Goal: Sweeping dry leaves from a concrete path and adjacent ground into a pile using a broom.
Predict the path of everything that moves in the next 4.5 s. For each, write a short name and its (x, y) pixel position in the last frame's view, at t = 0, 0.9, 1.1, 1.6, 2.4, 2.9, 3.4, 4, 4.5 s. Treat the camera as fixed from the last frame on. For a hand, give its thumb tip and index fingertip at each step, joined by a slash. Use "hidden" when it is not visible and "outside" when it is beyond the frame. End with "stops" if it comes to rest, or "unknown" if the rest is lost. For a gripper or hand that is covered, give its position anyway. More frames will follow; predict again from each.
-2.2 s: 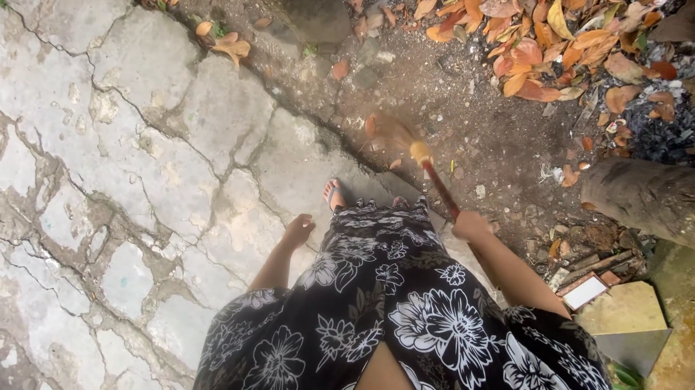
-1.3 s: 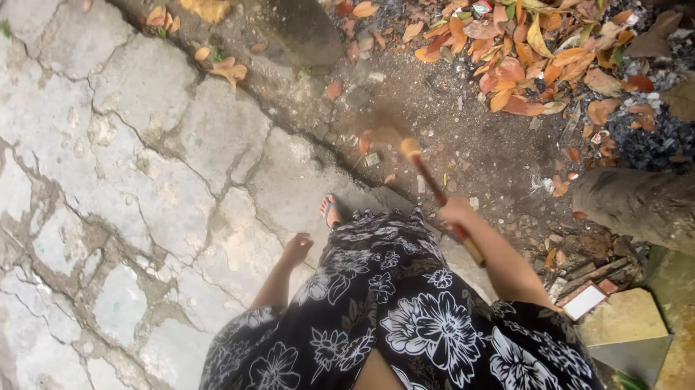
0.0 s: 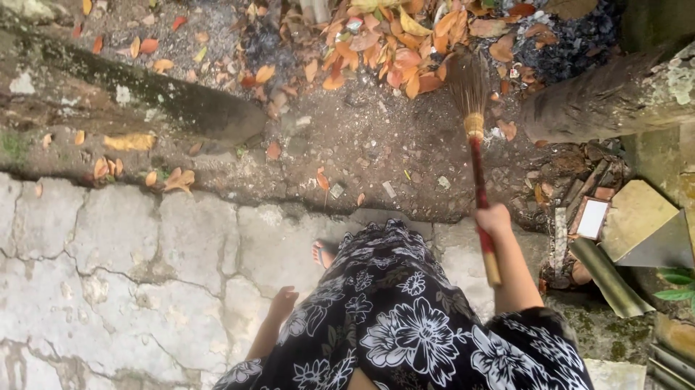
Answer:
stick broom with red handle: (478, 165) (461, 159) (477, 164) (511, 105) (432, 84) (356, 163) (229, 283) (163, 277) (87, 177)
pile of dry orange leaves: (396, 41) (396, 41) (396, 41) (396, 41) (389, 20) (400, 38) stops
left hand: (299, 291)/(295, 285) (291, 278)/(287, 271) (289, 258)/(287, 250) (306, 267)/(304, 261) (298, 270)/(295, 264) (263, 334)/(264, 328) (243, 389)/(241, 384) (189, 352)/(189, 352) (176, 349)/(174, 353)
right hand: (473, 218)/(477, 217) (447, 199)/(449, 200) (467, 220)/(471, 215) (487, 129)/(489, 130) (429, 147)/(430, 138) (375, 223)/(376, 219) (264, 302)/(264, 296) (198, 274)/(200, 270) (112, 190)/(125, 180)

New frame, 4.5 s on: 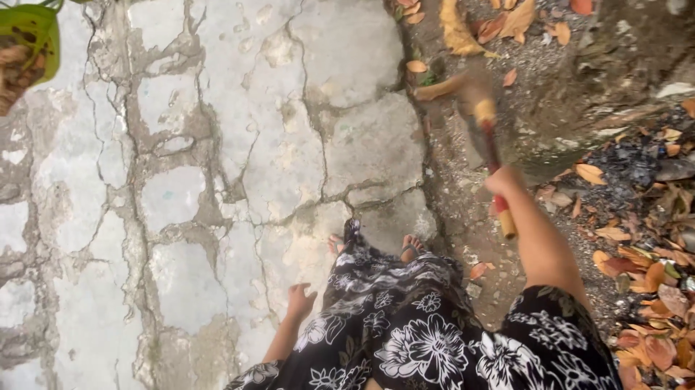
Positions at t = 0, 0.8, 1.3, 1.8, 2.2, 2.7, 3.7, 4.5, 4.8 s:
stick broom with red handle: (491, 146) (288, 188) (182, 134) (144, 51) (188, 46) (201, 51) outside outside outside
left hand: (320, 291)/(311, 282) (184, 247)/(171, 241) (159, 257)/(152, 259) (103, 185)/(96, 189) (79, 142)/(72, 145) (43, 6)/(38, 4) outside outside outside
right hand: (489, 189)/(496, 187) (299, 215)/(300, 212) (200, 150)/(202, 149) (150, 65)/(153, 66) (193, 66)/(196, 73) (189, 73)/(202, 81) outside outside outside

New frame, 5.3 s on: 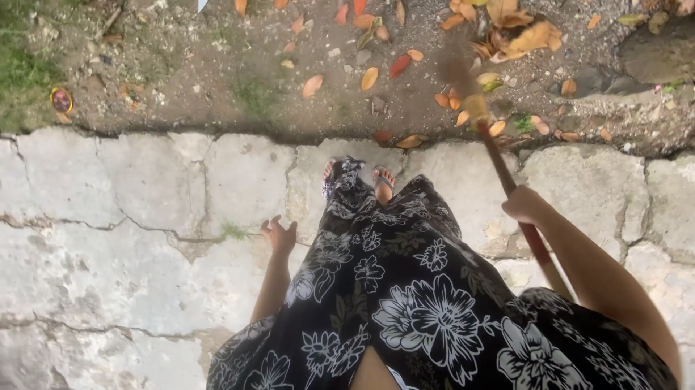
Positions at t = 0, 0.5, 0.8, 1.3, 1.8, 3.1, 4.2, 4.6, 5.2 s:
stick broom with red handle: (503, 171) (501, 155) (481, 181) (562, 125) (519, 188) (580, 185) (466, 165) (600, 53) (429, 198)
large yellow dry leaf: (528, 41) (504, 38) (514, 33) (514, 33) (514, 33) (514, 33) (514, 33) outside hidden
left hand: (297, 222)/(280, 217) (271, 180)/(255, 172) (272, 169)/(258, 160) (270, 172)/(255, 162) (291, 188)/(276, 178) (310, 192)/(294, 182) (310, 201)/(292, 192) (295, 208)/(278, 200) (301, 194)/(285, 185)
right hand: (506, 210)/(514, 204) (500, 193)/(510, 190) (487, 223)/(496, 218) (541, 170)/(560, 165) (501, 210)/(506, 213) (539, 206)/(542, 208) (468, 192)/(469, 192) (557, 100)/(563, 108) (444, 228)/(445, 231)

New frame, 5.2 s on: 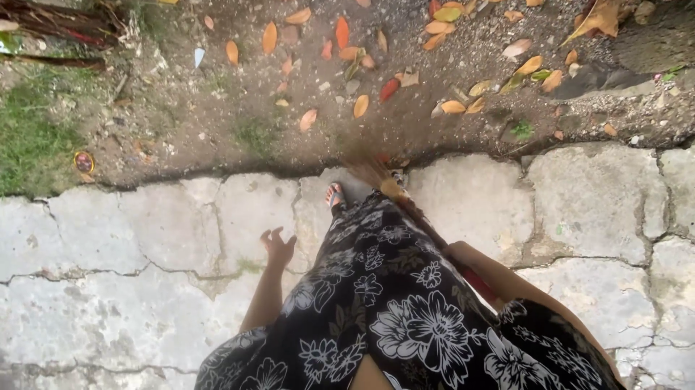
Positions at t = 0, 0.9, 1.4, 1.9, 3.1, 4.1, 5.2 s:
stick broom with red handle: (424, 225) (463, 208) (519, 186) (484, 191) (410, 122) (390, 59) outside
left hand: (298, 236)/(282, 228) (307, 248)/(292, 241) (308, 247)/(294, 239) (307, 247)/(292, 240) (217, 230)/(204, 225) (201, 203)/(189, 201) (232, 131)/(214, 129)
right hand: (441, 255)/(443, 257) (484, 255)/(477, 252) (518, 241)/(525, 236) (488, 236)/(497, 230) (401, 165)/(412, 164) (382, 103)/(394, 106) (452, 15)/(464, 15)

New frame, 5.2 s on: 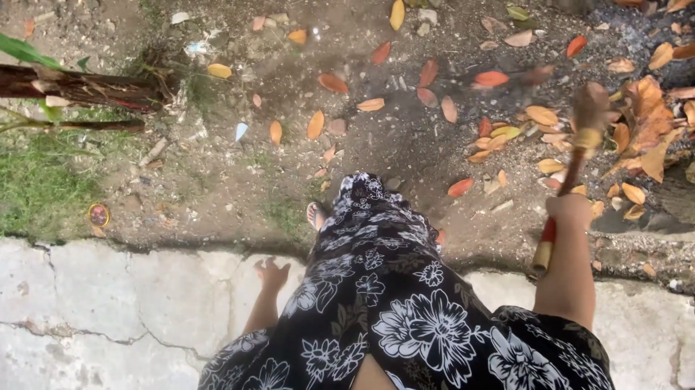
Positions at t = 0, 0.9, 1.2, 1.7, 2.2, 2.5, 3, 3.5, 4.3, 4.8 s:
stick broom with red handle: (573, 169) (329, 179) (345, 157) (344, 215) (400, 188) (324, 223) (377, 200) (349, 192) (402, 123) (363, 118)
left hand: (290, 262)/(269, 254) (215, 247)/(201, 242) (205, 243)/(192, 241) (217, 224)/(205, 215) (203, 229)/(192, 221) (211, 228)/(199, 219) (202, 227)/(192, 217) (213, 225)/(202, 216) (233, 197)/(222, 189) (245, 203)/(231, 195)
right hand: (552, 208)/(563, 207) (341, 212)/(350, 205) (352, 209)/(366, 203) (355, 253)/(368, 255) (397, 242)/(407, 245) (344, 267)/(354, 269) (374, 250)/(392, 248) (349, 247)/(362, 249) (395, 179)/(405, 181) (368, 147)/(379, 150)

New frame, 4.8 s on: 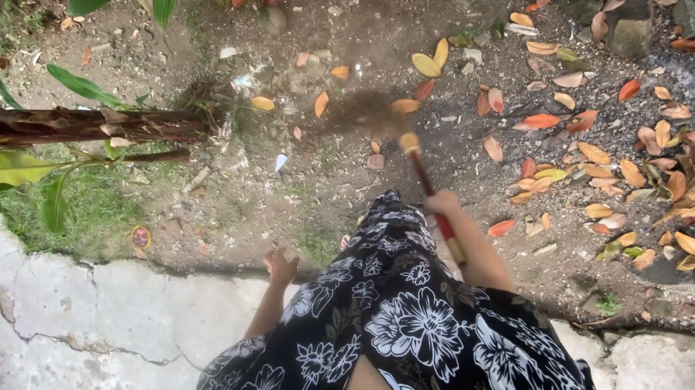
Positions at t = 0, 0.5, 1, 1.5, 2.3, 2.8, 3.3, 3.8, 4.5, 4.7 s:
stick broom with red handle: (421, 175) (593, 198) (491, 164) (265, 146) (339, 151) (387, 142) (293, 101) (379, 90) (379, 86) (326, 68)
left hand: (301, 255)/(286, 246) (297, 253)/(284, 243) (296, 244)/(281, 234) (233, 240)/(221, 233) (219, 180)/(210, 169) (210, 192)/(198, 184) (217, 182)/(207, 174) (222, 190)/(207, 181) (267, 140)/(258, 129) (262, 149)/(251, 138)
right hand: (426, 206)/(435, 207) (565, 228)/(579, 232) (489, 216)/(496, 219) (284, 175)/(295, 170) (332, 198)/(343, 199) (371, 182)/(386, 186) (296, 133)/(307, 131) (374, 118)/(382, 124) (374, 126)/(384, 126) (332, 102)/(339, 104)

